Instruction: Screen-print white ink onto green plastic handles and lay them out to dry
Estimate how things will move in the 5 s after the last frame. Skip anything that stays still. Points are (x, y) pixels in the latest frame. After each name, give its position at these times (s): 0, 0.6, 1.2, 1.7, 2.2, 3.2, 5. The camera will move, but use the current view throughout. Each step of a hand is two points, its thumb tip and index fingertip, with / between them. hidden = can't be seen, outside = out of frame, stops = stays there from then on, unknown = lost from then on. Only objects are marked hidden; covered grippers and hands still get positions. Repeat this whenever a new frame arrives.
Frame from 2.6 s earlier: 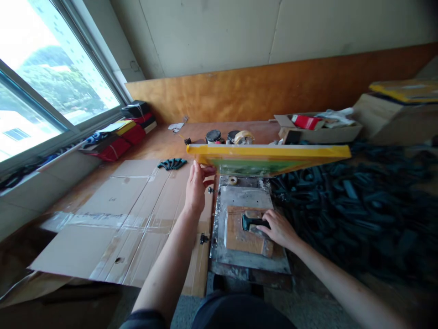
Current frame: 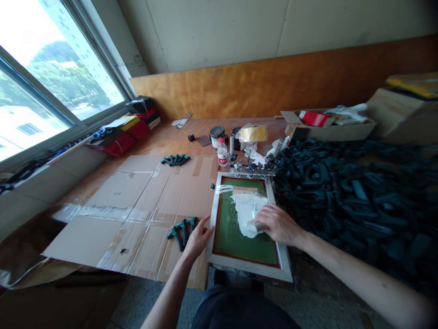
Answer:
screen printing frame with green mesh: (246, 222) (269, 158) (259, 155) (259, 155) (252, 216) (246, 221) (273, 162)
small squeegee: (259, 223) hidden hidden hidden (253, 178) (255, 218) hidden
green plastic handle: hidden (257, 220) (166, 242) hidden hidden hidden hidden
green plastic handle: hidden hidden hidden (263, 220) hidden hidden (162, 251)
left hand: (213, 226)/(210, 217) (195, 160)/(210, 163) (175, 237)/(182, 243) (186, 207)/(187, 219) (204, 204)/(210, 204) (213, 224)/(209, 215) (171, 247)/(167, 254)
right hand: (259, 224)/(253, 223) (267, 210)/(274, 211) (300, 232)/(300, 222) (270, 219)/(263, 214) (285, 205)/(280, 202) (257, 220)/(252, 218) (302, 220)/(291, 214)

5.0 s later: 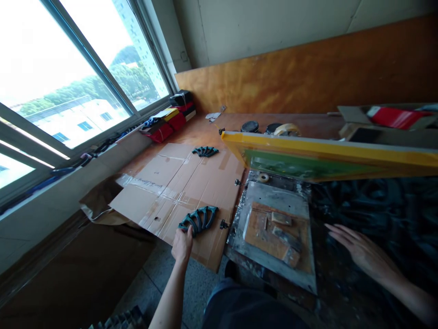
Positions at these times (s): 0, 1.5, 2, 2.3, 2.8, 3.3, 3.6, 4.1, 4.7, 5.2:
screen printing frame with green mesh: (328, 158) (328, 158) (297, 190) (283, 206) (268, 224) (269, 222) (291, 195) (303, 156) stops
small squeegee: hidden (295, 160) (295, 160) (284, 195) (285, 233) (279, 192) (286, 165) stops
bunch of green plastic handles: (201, 219) (196, 157) (199, 163) stops
green plastic handle: hidden (274, 220) (281, 227) (281, 227) (281, 227) (281, 227) (281, 227) (246, 229) (211, 210) (209, 209)
left hand: (192, 225)/(188, 230) (209, 163)/(205, 158) (221, 163)/(236, 174) unknown
right hand: (343, 243)/(329, 232) (281, 230)/(268, 216) (302, 225)/(296, 218) (292, 201)/(294, 189) (290, 236)/(287, 240) (282, 199)/(276, 182) (314, 207)/(318, 209) (259, 234)/(261, 235) (390, 204)/(411, 191) (302, 222)/(297, 216)

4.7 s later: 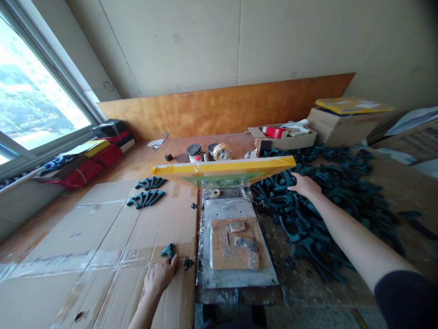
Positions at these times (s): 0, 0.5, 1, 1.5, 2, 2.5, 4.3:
screen printing frame with green mesh: (226, 172) (226, 172) (223, 235) (220, 239) (221, 241) (222, 189) (215, 244)
small squeegee: (223, 180) (223, 180) (223, 180) (230, 240) (233, 235) (226, 207) (226, 207)
green plastic handle: (168, 254) (144, 269) stops
green plastic handle: hidden (244, 226) hidden hidden hidden (238, 236) (238, 236)
left hand: (175, 260)/(173, 265) (175, 209)/(181, 207) (179, 228)/(189, 229) (194, 247)/(194, 238) (195, 246)/(193, 237) (166, 191)/(183, 192) (187, 245)/(192, 237)
right hand: (288, 186)/(292, 175) (250, 223)/(246, 219) (258, 221)/(254, 220) (240, 234)/(238, 240) (238, 235)/(233, 235) (249, 210)/(254, 212) (259, 211)/(254, 205)

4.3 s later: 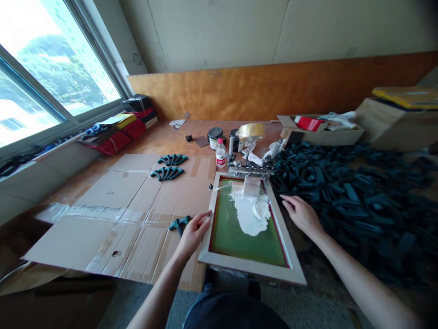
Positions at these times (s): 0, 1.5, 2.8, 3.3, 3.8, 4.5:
screen printing frame with green mesh: (246, 220) (269, 160) (264, 152) (243, 220) (243, 220) (253, 213)
small squeegee: (251, 187) (251, 187) (251, 187) (251, 187) (259, 223) (253, 178)
left hand: (209, 218)/(211, 213) (199, 157)/(211, 162) (200, 157)/(212, 160) (211, 225)/(208, 215) (210, 226)/(210, 218) (206, 201)/(211, 201)
right hand: (281, 202)/(276, 195) (267, 207)/(275, 211) (256, 224)/(246, 218) (261, 197)/(262, 183) (261, 225)/(258, 230) (269, 178)/(268, 169)

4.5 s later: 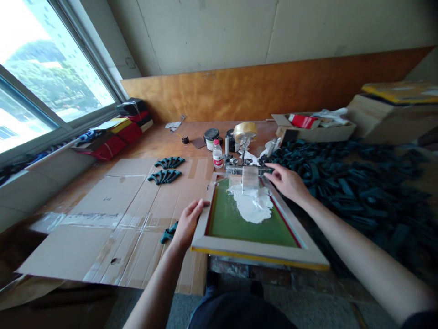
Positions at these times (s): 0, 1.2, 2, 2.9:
screen printing frame with green mesh: (252, 213) (274, 152) (249, 217) (243, 221)
small squeegee: (250, 177) (250, 177) (250, 177) (255, 230)
right hand: (266, 178)/(265, 169) (292, 210)/(288, 210) unknown

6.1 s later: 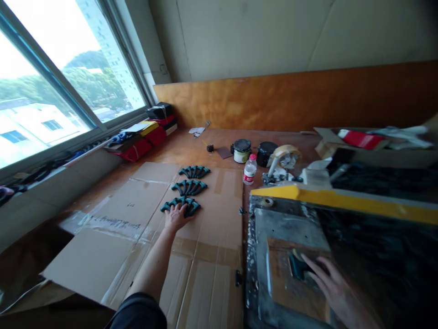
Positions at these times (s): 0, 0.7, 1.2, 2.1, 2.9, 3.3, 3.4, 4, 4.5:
screen printing frame with green mesh: (349, 201) (328, 273) (295, 270) (354, 272) (357, 201) (357, 201) (357, 201) (315, 283) (293, 270)
small squeegee: (316, 177) (316, 177) (304, 258) (304, 200) (304, 200) (304, 200) (304, 200) (304, 200) (325, 290)
green plastic handle: (301, 268) hidden hidden hidden hidden (234, 283) (265, 306) stops
left hand: (191, 216)/(187, 205) (261, 247)/(261, 241) (252, 267)/(243, 252) (258, 232)/(262, 231) unknown

